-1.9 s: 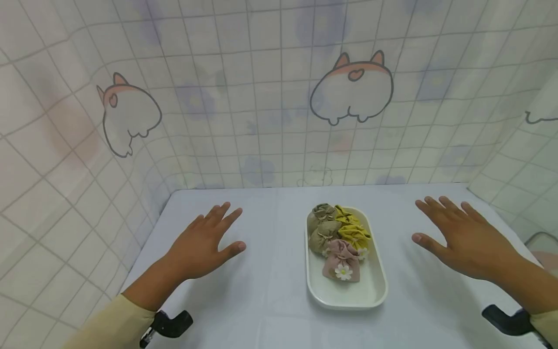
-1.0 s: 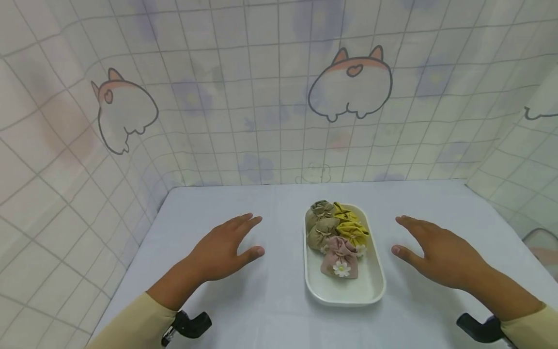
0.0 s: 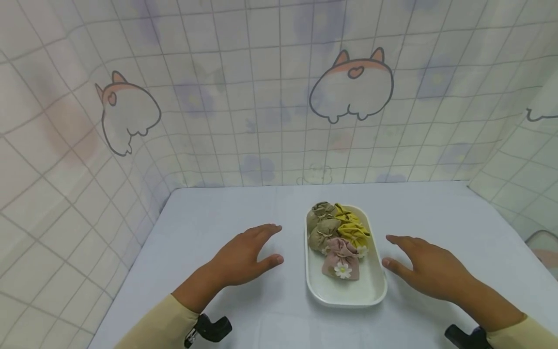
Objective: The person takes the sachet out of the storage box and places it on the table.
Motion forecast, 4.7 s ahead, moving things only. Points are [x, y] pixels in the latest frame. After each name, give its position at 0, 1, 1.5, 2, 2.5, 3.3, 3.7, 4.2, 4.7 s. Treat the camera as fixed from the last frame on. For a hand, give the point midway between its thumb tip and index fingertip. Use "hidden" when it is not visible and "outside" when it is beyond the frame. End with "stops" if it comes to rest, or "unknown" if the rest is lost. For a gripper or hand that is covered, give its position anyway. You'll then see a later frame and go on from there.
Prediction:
pink sachet with white flower: [341, 261] [341, 261] [341, 261] [341, 261] [341, 261] [342, 264] [335, 258] [328, 240] [304, 229]
left hand: [281, 240] [303, 240] [311, 244] [320, 242] [326, 242] [330, 247] [324, 241] [315, 224] [295, 212]
right hand: [378, 248] [373, 259] stops

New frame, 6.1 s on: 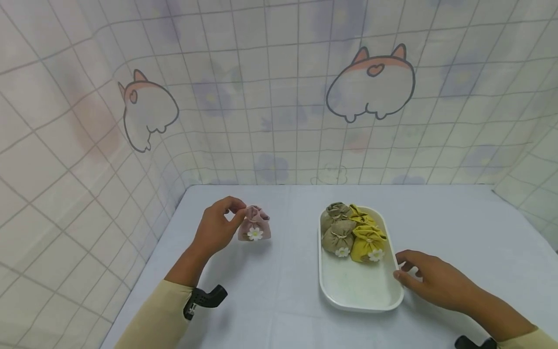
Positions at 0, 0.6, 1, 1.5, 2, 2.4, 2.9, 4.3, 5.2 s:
left hand: [247, 209] [243, 209] [249, 210] [265, 213] [286, 218] [302, 222] [316, 224] [332, 224] [329, 225]

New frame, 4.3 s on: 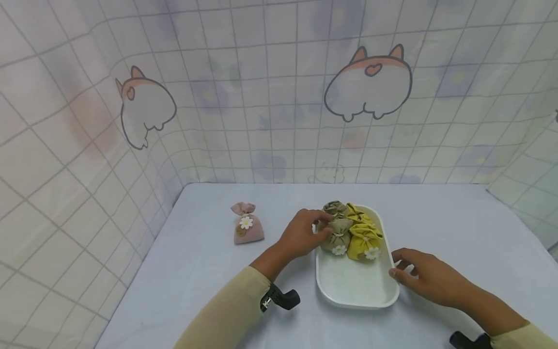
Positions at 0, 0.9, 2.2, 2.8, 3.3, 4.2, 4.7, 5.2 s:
beige sachet with white flower: [337, 237] [336, 236] [311, 214] [286, 213] [276, 217] [273, 222] stops
left hand: [329, 223] [327, 223] [304, 198] [279, 199] [270, 202] [285, 202] [295, 200] [310, 202]

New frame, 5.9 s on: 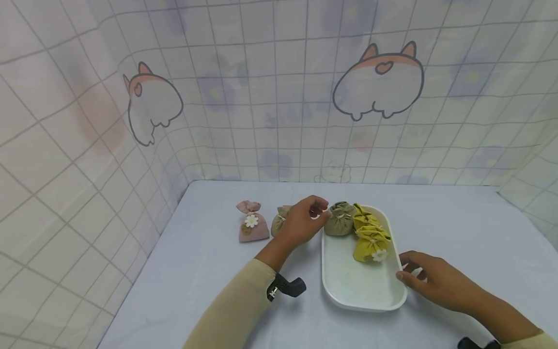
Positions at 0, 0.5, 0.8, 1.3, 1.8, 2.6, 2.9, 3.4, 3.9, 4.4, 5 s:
beige sachet with white flower: [339, 219] [339, 219] [339, 219] [340, 220] [340, 222] [339, 220] [333, 220] [313, 223] [293, 227] [282, 230] [280, 263]
left hand: [326, 208] [329, 208] [331, 209] [330, 210] [332, 210] [330, 204] [326, 202] [309, 204] [295, 208] [283, 212] [278, 209]

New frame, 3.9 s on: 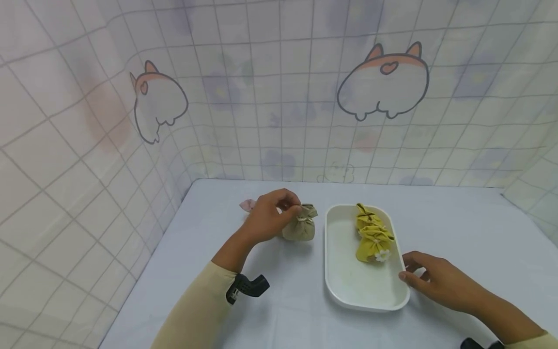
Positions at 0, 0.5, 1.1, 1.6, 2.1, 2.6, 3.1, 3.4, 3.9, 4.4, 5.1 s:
beige sachet with white flower: [300, 225] [290, 228] [285, 255] stops
left hand: [299, 207] [286, 211] [281, 208] [295, 211] [313, 216] [328, 220] [338, 222] [344, 224] [351, 227] [355, 229] [359, 229]

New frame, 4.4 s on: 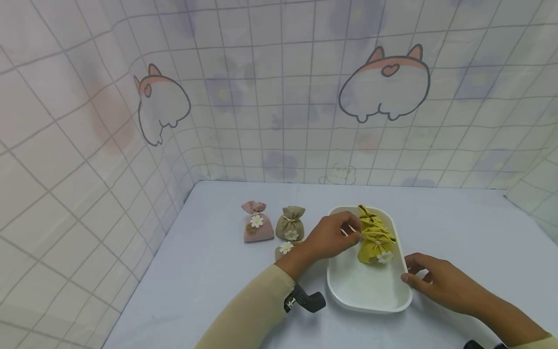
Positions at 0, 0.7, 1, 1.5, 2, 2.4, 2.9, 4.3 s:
yellow sachet with white flower: [377, 246] [377, 246] [376, 246] [375, 246] [365, 245] [359, 239] [347, 232] [308, 224]
left hand: [357, 230] [361, 230] [362, 231] [365, 233] [364, 230] [356, 221] [346, 212] [305, 205]

